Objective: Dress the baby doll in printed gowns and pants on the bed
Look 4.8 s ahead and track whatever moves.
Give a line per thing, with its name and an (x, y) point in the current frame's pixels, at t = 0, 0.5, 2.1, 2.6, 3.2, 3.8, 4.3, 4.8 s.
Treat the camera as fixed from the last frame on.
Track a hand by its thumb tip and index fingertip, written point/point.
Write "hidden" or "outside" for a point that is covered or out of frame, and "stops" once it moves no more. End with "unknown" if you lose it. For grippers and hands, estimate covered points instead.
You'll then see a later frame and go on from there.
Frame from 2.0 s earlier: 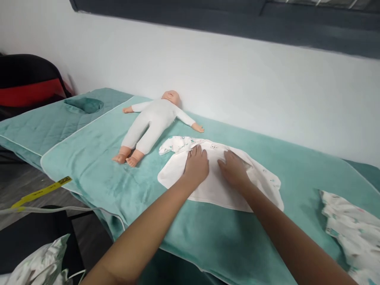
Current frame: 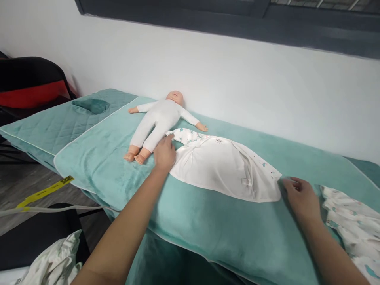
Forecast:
baby doll: (162, 116) (162, 116) (165, 115) (178, 110) (231, 162) (227, 167) (232, 165) (236, 170)
printed baby gown: (221, 165) (222, 166) (242, 181) (242, 181) (242, 181) (186, 170) (196, 173) (198, 175)
left hand: (171, 145)/(174, 137) (174, 147)/(181, 142) (154, 113)/(156, 115) (169, 114)/(171, 110) (227, 173)/(218, 160) (204, 155)/(207, 154) (194, 144)/(195, 143) (190, 138)/(191, 138)
right hand: (282, 179)/(286, 180) (290, 167)/(292, 165) (169, 98)/(172, 105) unknown

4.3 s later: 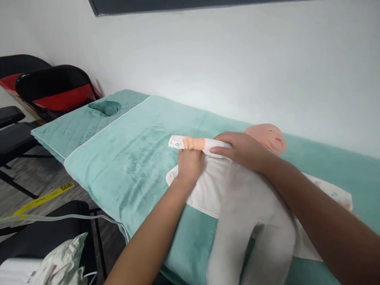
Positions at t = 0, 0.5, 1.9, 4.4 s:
baby doll: (255, 198) (260, 201) (248, 185) (239, 179)
printed baby gown: (209, 184) (211, 186) (255, 191) (258, 197)
left hand: (205, 156)/(206, 153) (199, 149)/(200, 148) (250, 149)/(247, 157) (289, 185)/(289, 168)
right hand: (211, 147)/(215, 149) (215, 153)/(227, 156) (269, 191)/(273, 178) (355, 221)/(310, 189)

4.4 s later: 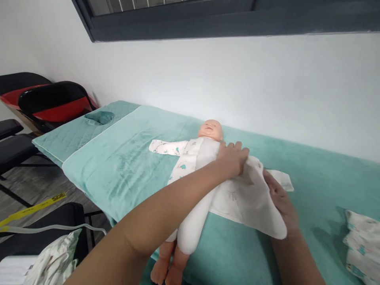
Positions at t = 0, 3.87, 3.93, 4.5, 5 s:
baby doll: (202, 166) (185, 192) (187, 187) (200, 158) (177, 153)
printed baby gown: (237, 190) (185, 183) (187, 179) (202, 148) (176, 170)
printed baby pants: (363, 245) (253, 235) (255, 232) (246, 207) (218, 204)
left hand: (243, 170)/(245, 157) (185, 191)/(184, 169) (188, 187)/(187, 166) (192, 161)/(190, 151) (189, 189)/(189, 160)
right hand: (264, 184)/(252, 170) (220, 189)/(219, 181) (221, 184)/(221, 175) (229, 163)/(229, 160) (211, 178)/(213, 162)

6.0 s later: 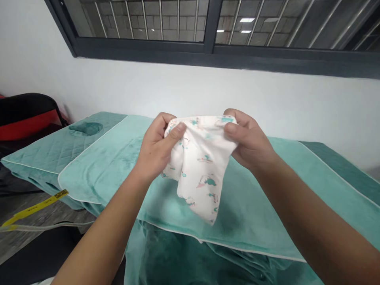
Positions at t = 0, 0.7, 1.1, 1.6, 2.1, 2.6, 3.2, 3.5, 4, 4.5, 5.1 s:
printed baby pants: (201, 158) (184, 168) (195, 171) (186, 166) (192, 171) (196, 179) (194, 193) (192, 191) (197, 187) (200, 177) (196, 175)
left hand: (184, 122)/(176, 129) (175, 139)/(166, 132) (205, 164)/(203, 145) (186, 143)/(184, 149) (193, 148)/(192, 146) (198, 160)/(201, 154) (198, 181)/(198, 178) (197, 173)/(196, 175) (202, 170)/(202, 168) (207, 164)/(204, 160) (201, 160)/(200, 156)
right hand: (222, 124)/(227, 136) (198, 176)/(200, 176) (195, 129)/(199, 143) (194, 160)/(191, 163) (196, 149)/(192, 149) (202, 142)/(194, 146) (205, 173)/(200, 177) (204, 178)/(201, 177) (210, 171)/(206, 169) unknown

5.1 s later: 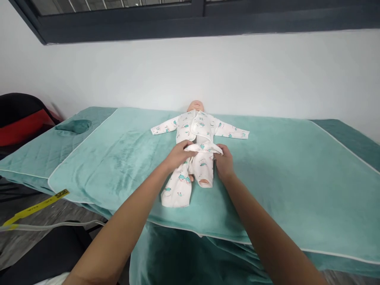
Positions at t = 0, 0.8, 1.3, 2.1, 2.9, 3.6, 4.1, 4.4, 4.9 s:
printed baby pants: (191, 169) (188, 170) (189, 169) (189, 166) (192, 187) (192, 181) (191, 172) stops
left hand: (195, 152)/(194, 148) (188, 147)/(191, 144) (190, 154)/(193, 154) (183, 145)/(187, 146) (182, 187)/(181, 185) (181, 179)/(179, 175) (175, 162)/(174, 155) (179, 175)/(177, 157) (176, 163)/(175, 154)
right hand: (213, 154)/(212, 149) (187, 141)/(192, 142) (189, 142)/(190, 144) (181, 158)/(179, 155) (188, 172)/(191, 170) (191, 172)/(190, 169) (188, 165)/(190, 165) (189, 163)/(191, 164) (190, 164)/(193, 164)

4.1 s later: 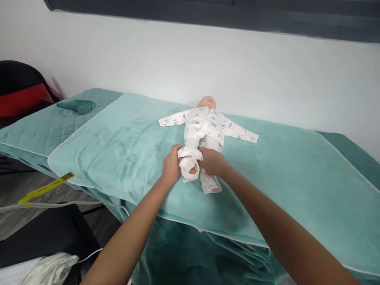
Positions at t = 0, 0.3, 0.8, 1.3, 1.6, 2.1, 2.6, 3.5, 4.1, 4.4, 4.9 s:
printed baby pants: (197, 168) (197, 169) (199, 166) (198, 161) (199, 162) (200, 164) (200, 164) (200, 164) (206, 153) (203, 154) (202, 153)
left hand: (184, 156)/(183, 149) (188, 170)/(186, 151) (184, 157)/(185, 148) (180, 151)/(181, 147) (185, 156)/(187, 149) (197, 140)/(197, 129) (166, 133)/(166, 134) (184, 145)/(181, 148) (194, 120)/(191, 122) (195, 123)/(194, 124) (190, 116)/(189, 118)
right hand: (197, 161)/(198, 161) (197, 159)/(199, 161) (199, 160)/(202, 160) (205, 146)/(202, 143) (207, 148)/(206, 144) (207, 135)/(209, 131) unknown

